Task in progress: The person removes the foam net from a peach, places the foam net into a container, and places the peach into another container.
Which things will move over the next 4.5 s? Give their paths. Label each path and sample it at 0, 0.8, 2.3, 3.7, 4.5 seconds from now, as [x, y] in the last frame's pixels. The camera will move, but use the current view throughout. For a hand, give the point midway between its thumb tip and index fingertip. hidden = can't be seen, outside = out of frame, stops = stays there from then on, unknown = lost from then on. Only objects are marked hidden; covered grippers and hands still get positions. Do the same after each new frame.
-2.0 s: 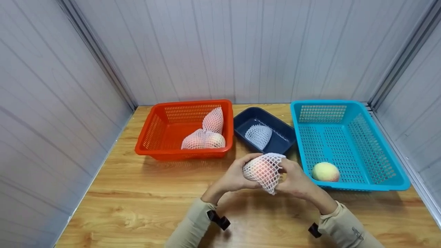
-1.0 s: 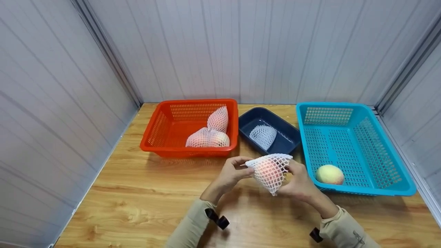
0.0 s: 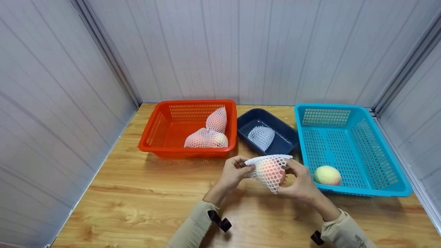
red and yellow peach: [271, 171] [280, 177] [284, 178] [290, 180] [289, 181]
white foam net: [268, 171] [265, 172] [248, 157] [272, 131] [280, 128]
left hand: [252, 165] [247, 163] [229, 155] [259, 138] [272, 136]
right hand: [272, 175] [279, 176] [283, 179] [290, 181] [288, 181]

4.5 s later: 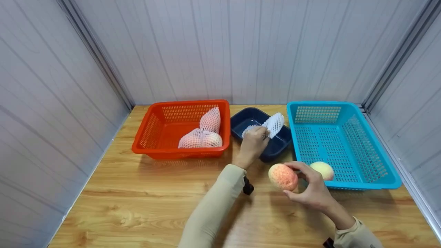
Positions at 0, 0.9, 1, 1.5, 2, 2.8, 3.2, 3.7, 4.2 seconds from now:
red and yellow peach: [283, 177] [283, 177] [282, 177] [283, 178] [283, 177] [296, 170] [318, 153] [322, 142] [313, 145]
white foam net: [273, 125] [274, 139] stops
left hand: [265, 134] [271, 148] [271, 149] [272, 154] [273, 151] [280, 161] [294, 167] [306, 177] [305, 180]
right hand: [282, 178] [282, 177] [282, 177] [282, 177] [282, 177] [295, 170] [316, 151] [319, 138] [308, 141]

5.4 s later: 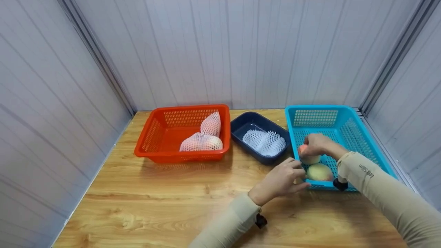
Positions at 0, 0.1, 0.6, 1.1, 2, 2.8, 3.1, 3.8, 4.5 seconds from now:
red and yellow peach: [308, 154] [308, 154] [308, 155] [308, 154] [307, 149] [306, 142] stops
left hand: [303, 181] [303, 181] [303, 182] [304, 182] [304, 182] [301, 179] [289, 175] [238, 156] [207, 144]
right hand: [301, 149] [301, 150] [301, 152] [301, 150] [305, 150] [307, 145] [305, 150] [296, 156] [291, 141]

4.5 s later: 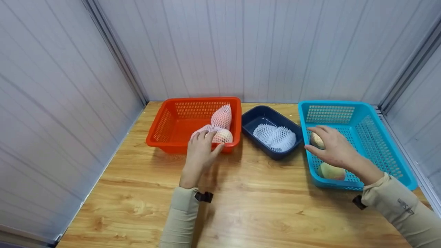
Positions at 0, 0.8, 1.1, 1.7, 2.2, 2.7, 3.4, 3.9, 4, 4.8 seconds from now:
left hand: [218, 136] [214, 129] [213, 130] [214, 132] [224, 134] [227, 135] [229, 135] [223, 134] [224, 136] [223, 128]
right hand: [304, 137] [287, 143] [266, 143] [240, 141] [232, 144] stops

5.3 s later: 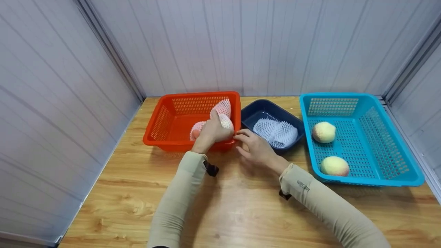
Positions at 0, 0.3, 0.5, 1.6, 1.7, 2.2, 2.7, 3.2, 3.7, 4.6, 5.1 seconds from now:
peach wrapped in white foam net: [223, 125] [223, 125] [223, 124] [243, 134] [247, 137] [262, 152] [269, 162] stops
left hand: [221, 120] [220, 120] [221, 121] [239, 136] [242, 139] [256, 153] [263, 162] [264, 164] [265, 163] [240, 159] [228, 166]
right hand: [232, 141] [239, 144] [246, 146] [269, 153] [270, 153] [287, 156] [297, 156] [302, 160] [301, 160] [301, 167] [296, 175]

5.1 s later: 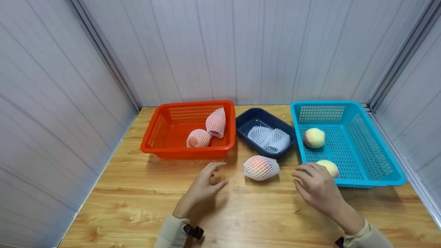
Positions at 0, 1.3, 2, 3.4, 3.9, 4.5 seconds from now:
peach wrapped in white foam net: [261, 168] [262, 167] [260, 169] [262, 175] [263, 175] [267, 175]
left hand: [224, 172] [258, 166] [256, 168] [257, 171] [259, 173] [253, 171]
right hand: [290, 177] [280, 192] [285, 188] [268, 177] [263, 178] [268, 178]

